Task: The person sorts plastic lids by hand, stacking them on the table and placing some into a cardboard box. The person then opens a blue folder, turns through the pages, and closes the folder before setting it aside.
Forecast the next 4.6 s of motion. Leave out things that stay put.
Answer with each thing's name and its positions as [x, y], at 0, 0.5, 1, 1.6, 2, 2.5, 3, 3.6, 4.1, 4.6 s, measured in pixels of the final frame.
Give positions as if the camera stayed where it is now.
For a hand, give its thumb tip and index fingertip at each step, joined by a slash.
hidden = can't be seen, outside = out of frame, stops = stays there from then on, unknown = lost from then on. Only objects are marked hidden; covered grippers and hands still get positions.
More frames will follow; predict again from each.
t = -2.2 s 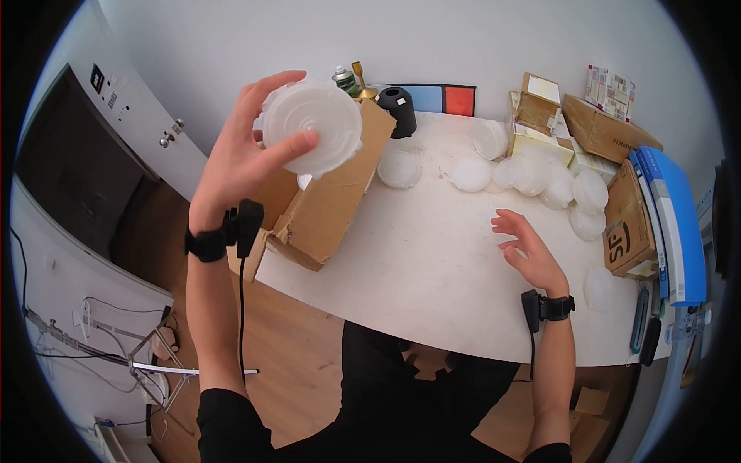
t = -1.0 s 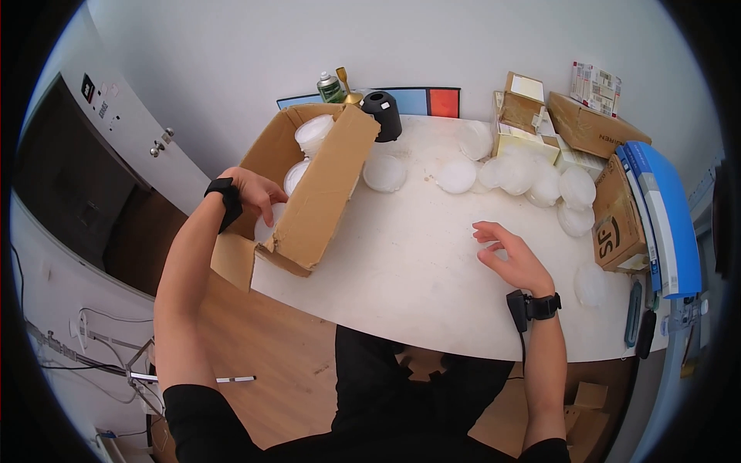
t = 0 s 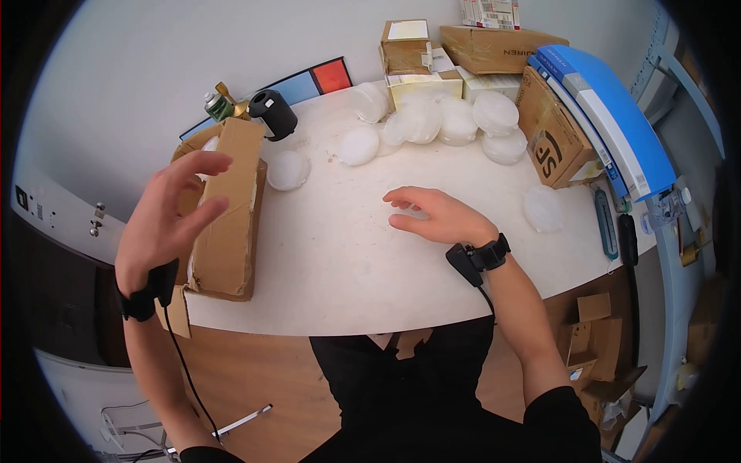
short stack of translucent plastic lids: [287, 170] [287, 170] [299, 169] [384, 212] [400, 224] [404, 233] [404, 233] [404, 233] [404, 233] hidden
short stack of translucent plastic lids: [358, 145] [358, 145] [358, 145] [358, 145] [358, 145] [358, 145] [364, 139] [372, 140] [373, 172] [400, 218]
left hand: [223, 205]/[226, 164] [329, 176]/[318, 141] [318, 175]/[303, 156] [376, 198]/[384, 184] [373, 199]/[375, 190] [369, 182]/[365, 169] [369, 161]/[354, 129] [380, 160]/[370, 117] [386, 198]/[374, 145] [402, 249]/[410, 194]
right hand: [390, 222]/[388, 202] [396, 214]/[392, 199] [395, 211]/[394, 199] [397, 213]/[393, 189] [397, 220]/[403, 208] [400, 218]/[398, 200] [403, 218]/[401, 200] [406, 223]/[402, 202] [411, 222]/[403, 197] [421, 205]/[410, 196]

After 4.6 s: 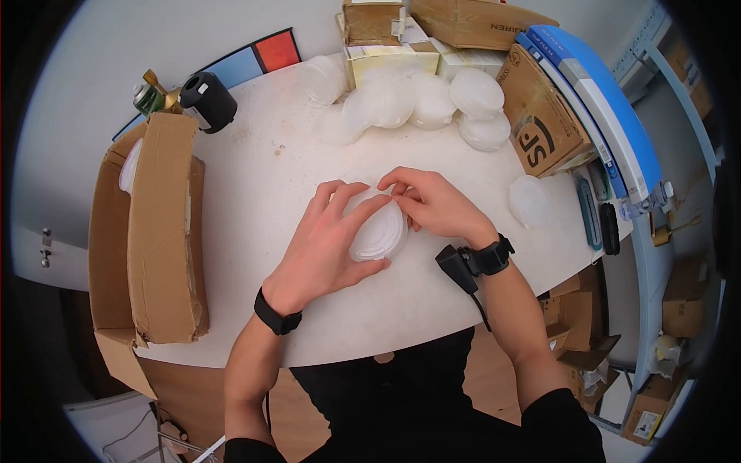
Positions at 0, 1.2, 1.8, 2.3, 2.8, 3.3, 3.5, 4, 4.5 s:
short stack of translucent plastic lids: [373, 226] [371, 238] [337, 219] [359, 230] [359, 232] [357, 234] [357, 234] [357, 234] hidden
translucent plastic lid: [530, 201] [530, 201] [530, 201] [530, 201] [530, 201] [530, 201] [530, 201] [518, 202] [360, 228]
left hand: [379, 263]/[386, 197] [374, 278]/[387, 213] [344, 252]/[345, 185] [362, 267]/[378, 203] [360, 270]/[375, 204] [355, 268]/[369, 209] [355, 266]/[366, 207] [362, 270]/[357, 194] [352, 271]/[328, 164]
right hand: [395, 206]/[381, 194] [387, 193]/[376, 197] [391, 188]/[383, 192] [385, 197]/[375, 199] [385, 202]/[374, 200] [465, 193]/[462, 174] [517, 210]/[522, 179] [509, 223]/[516, 185] [365, 261]/[346, 215]

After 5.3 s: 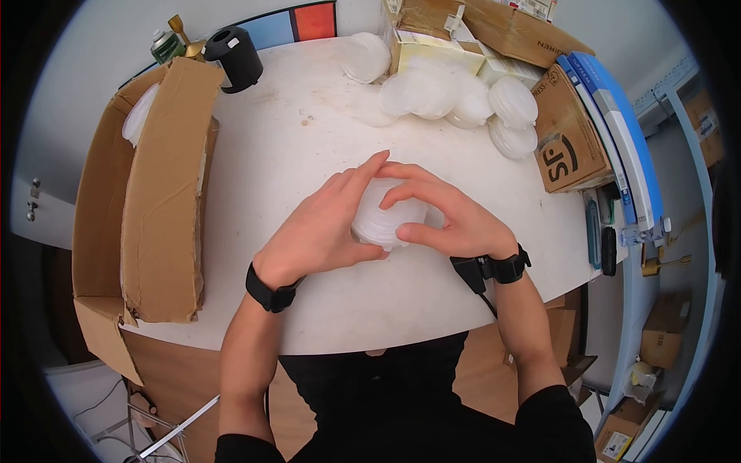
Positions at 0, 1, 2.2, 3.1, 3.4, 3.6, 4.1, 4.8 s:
thick stack of translucent plastic lids: [513, 103] [513, 103] [502, 95] [404, 157] [404, 177] [407, 183] [401, 189] [395, 200]
left hand: [378, 255]/[384, 155] [392, 254]/[392, 162] [394, 252]/[391, 168] [405, 234]/[382, 121] [413, 233]/[390, 131] [404, 236]/[387, 136] [402, 241]/[395, 145] [408, 246]/[386, 152]
right hand: [399, 241]/[388, 210] [513, 132]/[524, 115] [487, 109]/[513, 87] [400, 202]/[423, 113] [404, 228]/[422, 127] [416, 221]/[419, 135] [408, 232]/[413, 179] [403, 248]/[404, 197]

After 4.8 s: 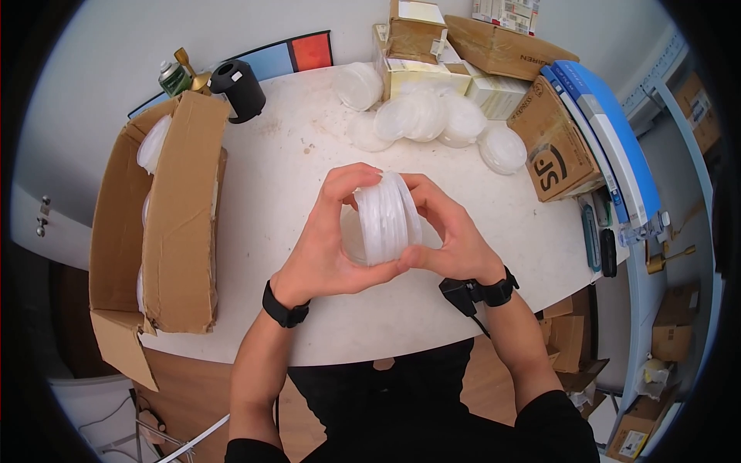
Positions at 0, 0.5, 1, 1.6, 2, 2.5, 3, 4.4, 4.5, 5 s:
thick stack of translucent plastic lids: [387, 219] [361, 213] [333, 197] [348, 200] [349, 202] [349, 200] [351, 202] [363, 217] stops
single clear plastic lid: hidden [409, 195] [387, 207] [389, 217] [386, 235] [384, 234] [385, 233] hidden hidden hidden
left hand: [401, 260]/[375, 177] [382, 257]/[357, 162] [358, 235]/[325, 142] [368, 240]/[339, 147] [371, 243]/[343, 148] [372, 240]/[341, 148] [373, 241]/[343, 149] [381, 259]/[378, 169] unknown
right hand: [395, 261]/[395, 216] [409, 220]/[402, 199] [393, 217]/[394, 204] [384, 237]/[382, 206] [383, 277]/[371, 223] [380, 278]/[369, 233] [381, 273]/[373, 231] [391, 231]/[394, 182] stops

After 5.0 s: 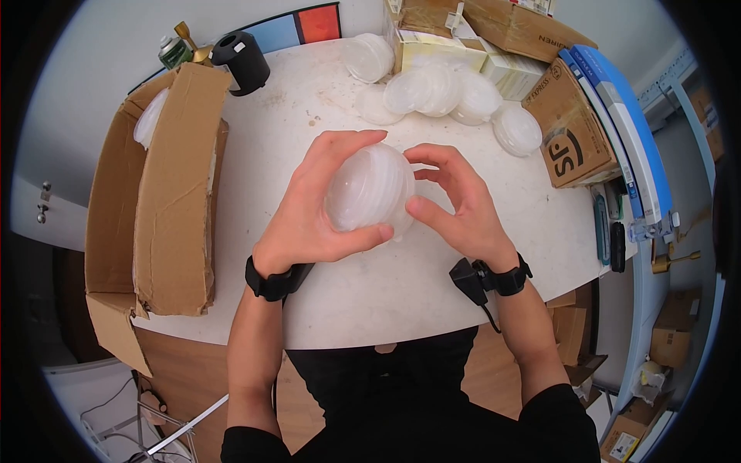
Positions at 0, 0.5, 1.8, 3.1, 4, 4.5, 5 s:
thick stack of translucent plastic lids: [368, 190] [359, 183] [373, 195] [347, 160] [348, 161] [374, 179] [380, 185]
single clear plastic lid: hidden [401, 182] [414, 186] [387, 205] [394, 190] hidden hidden
left hand: [383, 233]/[382, 137] [380, 226]/[368, 128] [390, 239]/[388, 141] [380, 191]/[340, 107] [383, 193]/[345, 106] [395, 224]/[386, 130] [398, 235]/[395, 138]
right hand: [404, 205]/[404, 154] [417, 196]/[412, 162] [431, 201]/[418, 165] [399, 239]/[391, 210] [404, 230]/[394, 197] [412, 209]/[417, 188] [408, 214]/[416, 191]

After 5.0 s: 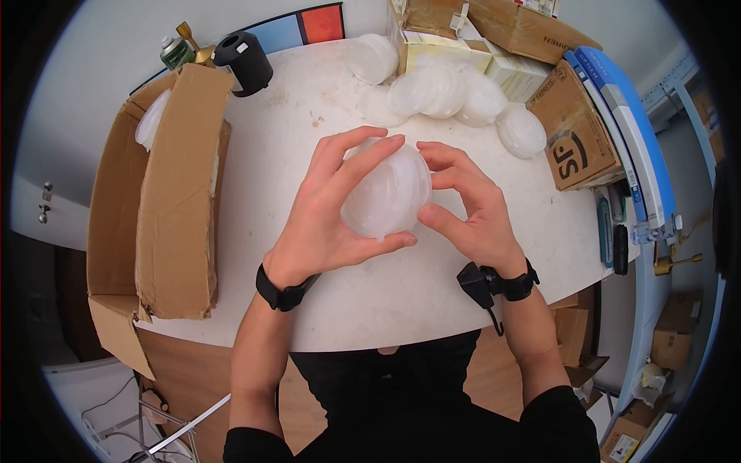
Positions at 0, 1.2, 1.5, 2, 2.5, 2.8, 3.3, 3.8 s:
thick stack of translucent plastic lids: [386, 189] [351, 162] [345, 158] [350, 158] [349, 159] [353, 162] [369, 175] [364, 171]
left hand: [403, 240]/[401, 142] [388, 195]/[345, 108] [384, 186]/[334, 106] [386, 187]/[335, 105] [389, 188]/[337, 105] [391, 195]/[349, 109] [400, 220]/[375, 120] [400, 217]/[368, 122]
right hand: [413, 218]/[421, 195] [410, 215]/[414, 184] [404, 236]/[412, 194] [404, 238]/[411, 198] [401, 229]/[413, 199] [402, 228]/[411, 196] [419, 206]/[408, 164] [417, 208]/[416, 175]

